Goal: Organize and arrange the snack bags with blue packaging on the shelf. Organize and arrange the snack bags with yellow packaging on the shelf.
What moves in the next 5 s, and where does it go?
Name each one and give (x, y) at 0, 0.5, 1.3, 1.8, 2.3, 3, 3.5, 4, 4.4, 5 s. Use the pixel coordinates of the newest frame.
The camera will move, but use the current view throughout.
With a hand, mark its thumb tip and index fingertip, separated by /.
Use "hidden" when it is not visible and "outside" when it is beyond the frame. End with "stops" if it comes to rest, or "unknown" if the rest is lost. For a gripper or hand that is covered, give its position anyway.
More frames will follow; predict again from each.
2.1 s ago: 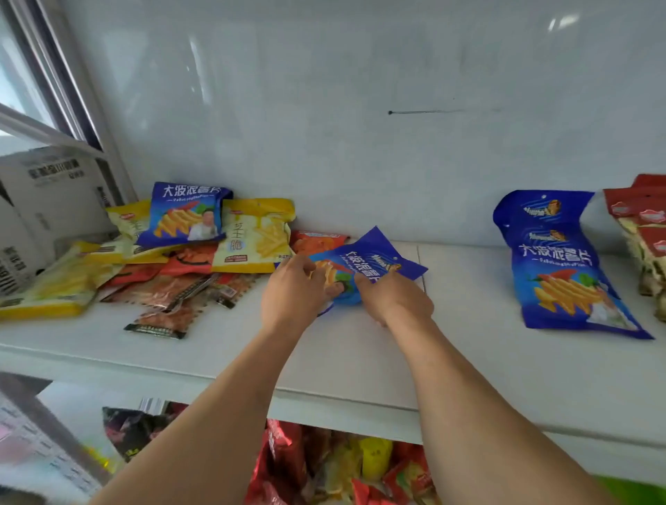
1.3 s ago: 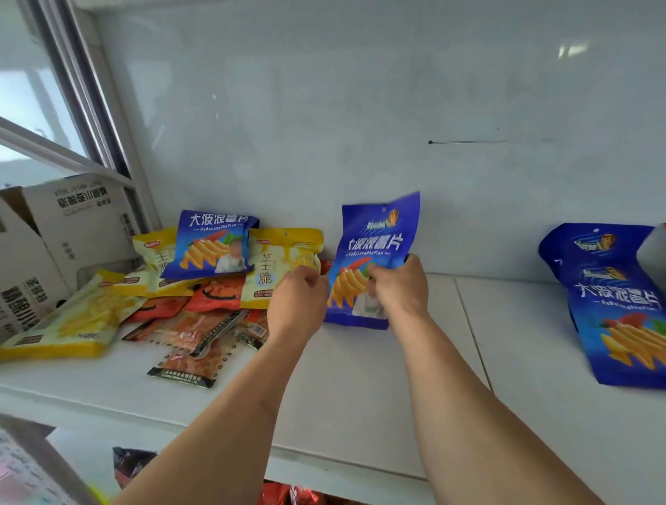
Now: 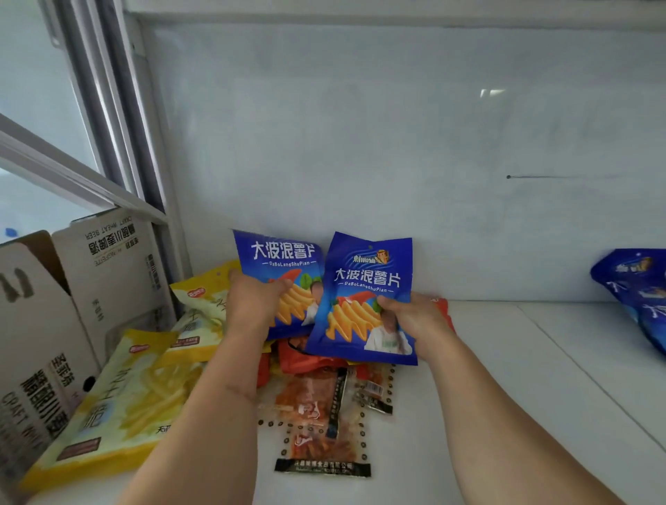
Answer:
blue potato chip bag: (365, 299) (453, 326) (646, 366) outside outside outside stops
blue potato chip bag: (281, 281) (347, 324) (572, 397) outside outside outside outside outside outside outside
left hand: (297, 273)/(267, 285) (348, 321)/(331, 311) (569, 390)/(552, 372) outside outside outside outside outside (623, 375)/(584, 356) (450, 374)/(429, 366)
right hand: (378, 295)/(388, 313) (474, 326)/(485, 345) outside outside outside outside outside outside (645, 346)/(629, 330) (466, 339)/(458, 342)

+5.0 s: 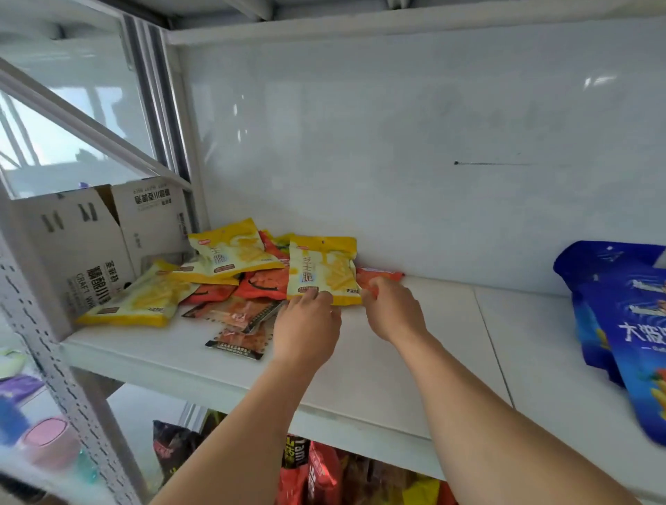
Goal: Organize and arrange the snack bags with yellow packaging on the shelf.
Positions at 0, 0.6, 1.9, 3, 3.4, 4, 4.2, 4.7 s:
yellow cheese snack bag: (324, 270) (314, 271) (316, 275) (481, 312) (507, 298) (533, 277) (539, 271) (513, 247)
yellow cheese snack bag: (233, 248) (233, 248) (260, 252) (365, 294) (413, 292) (487, 308) (492, 308) (508, 311)
left hand: (333, 305)/(328, 302) (282, 244)/(280, 244) (243, 242)/(243, 241) (356, 293)/(359, 285) (406, 286)/(406, 277) (492, 304)/(479, 297) (494, 306)/(480, 296) (507, 307)/(488, 298)
right hand: (365, 288)/(366, 293) (317, 260)/(344, 263) (311, 270)/(325, 271) (479, 304)/(491, 311) (504, 289)/(515, 291) (527, 272)/(529, 277) (552, 259)/(540, 270) (522, 272)/(543, 268)

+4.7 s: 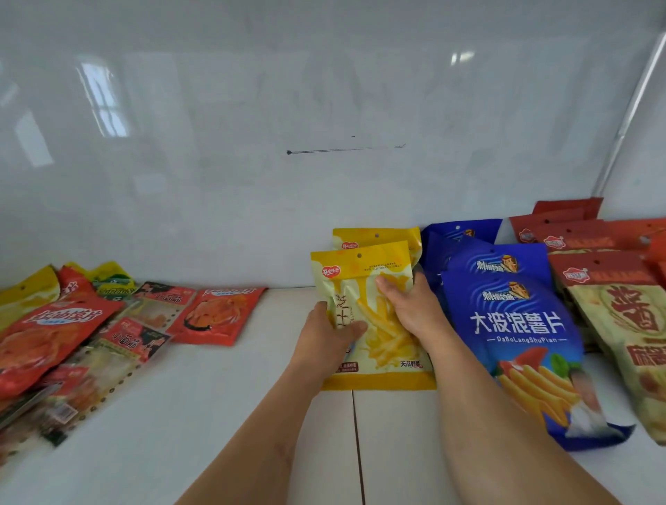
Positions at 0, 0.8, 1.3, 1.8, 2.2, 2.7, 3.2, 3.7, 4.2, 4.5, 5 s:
yellow cheese snack bag: (373, 317) (367, 313) (381, 298) stops
yellow cheese snack bag: (26, 297) (26, 297) (26, 297) (26, 297) (26, 297) (17, 323) (22, 323) (12, 316) (11, 297) (6, 284) (16, 254)
left hand: (363, 318)/(346, 309) (356, 310)/(317, 296) (202, 337)/(199, 331) outside outside outside outside outside outside outside outside
right hand: (377, 273)/(402, 260) (374, 272)/(409, 247) (256, 312)/(264, 302) (43, 356)/(63, 347) outside outside/(36, 302) outside/(49, 297) outside outside/(10, 283) outside/(2, 273) (2, 250)/(10, 251)

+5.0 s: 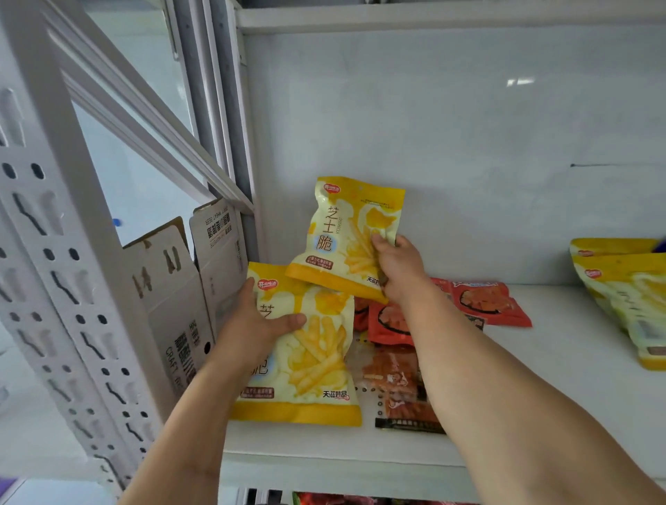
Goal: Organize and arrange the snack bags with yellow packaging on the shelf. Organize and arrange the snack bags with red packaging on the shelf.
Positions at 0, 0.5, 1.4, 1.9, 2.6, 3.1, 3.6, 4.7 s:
yellow cheese snack bag: (350, 238) (498, 272) outside outside (639, 267) stops
yellow cheese snack bag: (298, 346) (431, 386) outside outside outside outside outside outside
left hand: (305, 311)/(266, 272) (445, 353)/(383, 291) outside/(578, 294) outside/(649, 300) outside/(650, 305) outside/(636, 294) outside/(636, 294) (463, 308)/(434, 297)
right hand: (371, 233)/(371, 235) (530, 269)/(529, 269) outside outside outside outside outside (506, 299)/(507, 296)

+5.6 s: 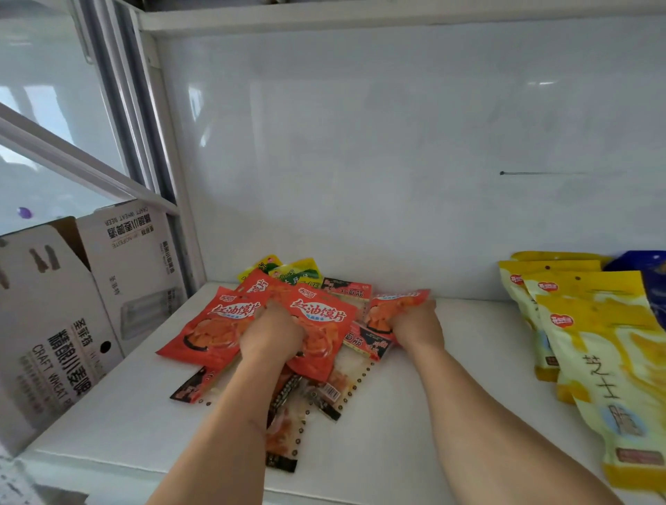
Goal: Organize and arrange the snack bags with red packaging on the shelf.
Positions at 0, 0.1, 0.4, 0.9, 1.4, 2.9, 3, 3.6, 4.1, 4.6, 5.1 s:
red snack bag: (395, 310) (396, 313) (396, 314) (458, 302) (462, 303) (449, 290) stops
red snack bag: (315, 329) (313, 327) (321, 318) (389, 315) (436, 335) (444, 335) stops
red snack bag: (260, 285) (260, 285) (260, 285) (260, 285) (260, 285) (260, 285) (260, 285) (260, 285) (270, 307) (275, 282) (334, 286)
red snack bag: (213, 327) (213, 327) (213, 327) (213, 327) (213, 327) (213, 327) (213, 327) (233, 325) (230, 326) (231, 318) (285, 335)
left hand: (296, 326)/(270, 305) (295, 323)/(271, 300) (310, 319)/(293, 306) (380, 313)/(370, 305) (423, 331)/(405, 321) (364, 299)/(364, 296) (343, 294)/(341, 291) (229, 321)/(204, 313) (239, 320)/(199, 300) (230, 318)/(214, 294) (277, 324)/(260, 295)
right hand: (388, 312)/(416, 306) (390, 315)/(417, 310) (398, 316)/(396, 314) (464, 291)/(466, 295) (479, 298)/(473, 310) (409, 296)/(417, 293) (383, 298)/(388, 291) (271, 292)/(287, 284) (269, 284)/(287, 299) (286, 269)/(289, 280) (346, 283)/(345, 293)

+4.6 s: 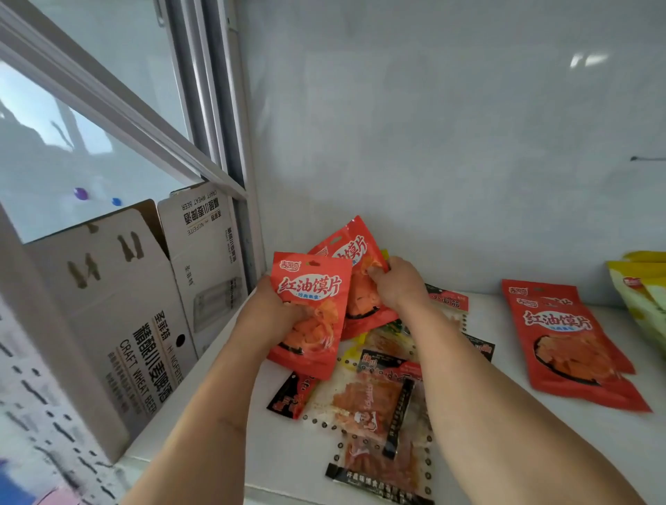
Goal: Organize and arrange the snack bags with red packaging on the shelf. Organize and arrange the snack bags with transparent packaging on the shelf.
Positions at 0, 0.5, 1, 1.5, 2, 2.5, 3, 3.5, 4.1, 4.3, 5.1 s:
red snack bag: (357, 276) (431, 282) (567, 334) (584, 348) (578, 325) stops
red snack bag: (308, 313) (385, 340) (552, 408) (614, 434) (614, 426) (610, 408) (608, 409) (626, 417) stops
transparent snack packet with red and black top: (445, 307) (445, 307) (445, 307) (445, 307) (445, 307) (445, 307) (445, 307) (445, 307) (387, 273) (394, 278) (419, 278)
transparent snack packet with red and black top: (473, 350) (473, 350) (473, 350) (473, 350) (473, 350) (473, 350) (473, 350) (473, 350) (368, 325) (369, 325) (380, 332)
left hand: (316, 314)/(292, 287) (384, 326)/(356, 292) (552, 402)/(486, 336) (612, 422)/(548, 372) (624, 411)/(554, 376) (620, 392)/(552, 363) (568, 375)/(521, 343) (438, 365)/(404, 347) (379, 338)/(350, 314) (377, 338)/(333, 303) (379, 339)/(345, 292)
right hand: (370, 263)/(372, 274) (450, 281)/(446, 292) (599, 333)/(589, 339) (659, 353)/(629, 366) (623, 353)/(622, 355) (615, 352)/(623, 350) (603, 342)/(626, 318) (443, 338)/(457, 322) (396, 288)/(417, 286) (407, 284)/(419, 297) (426, 287)/(414, 298)

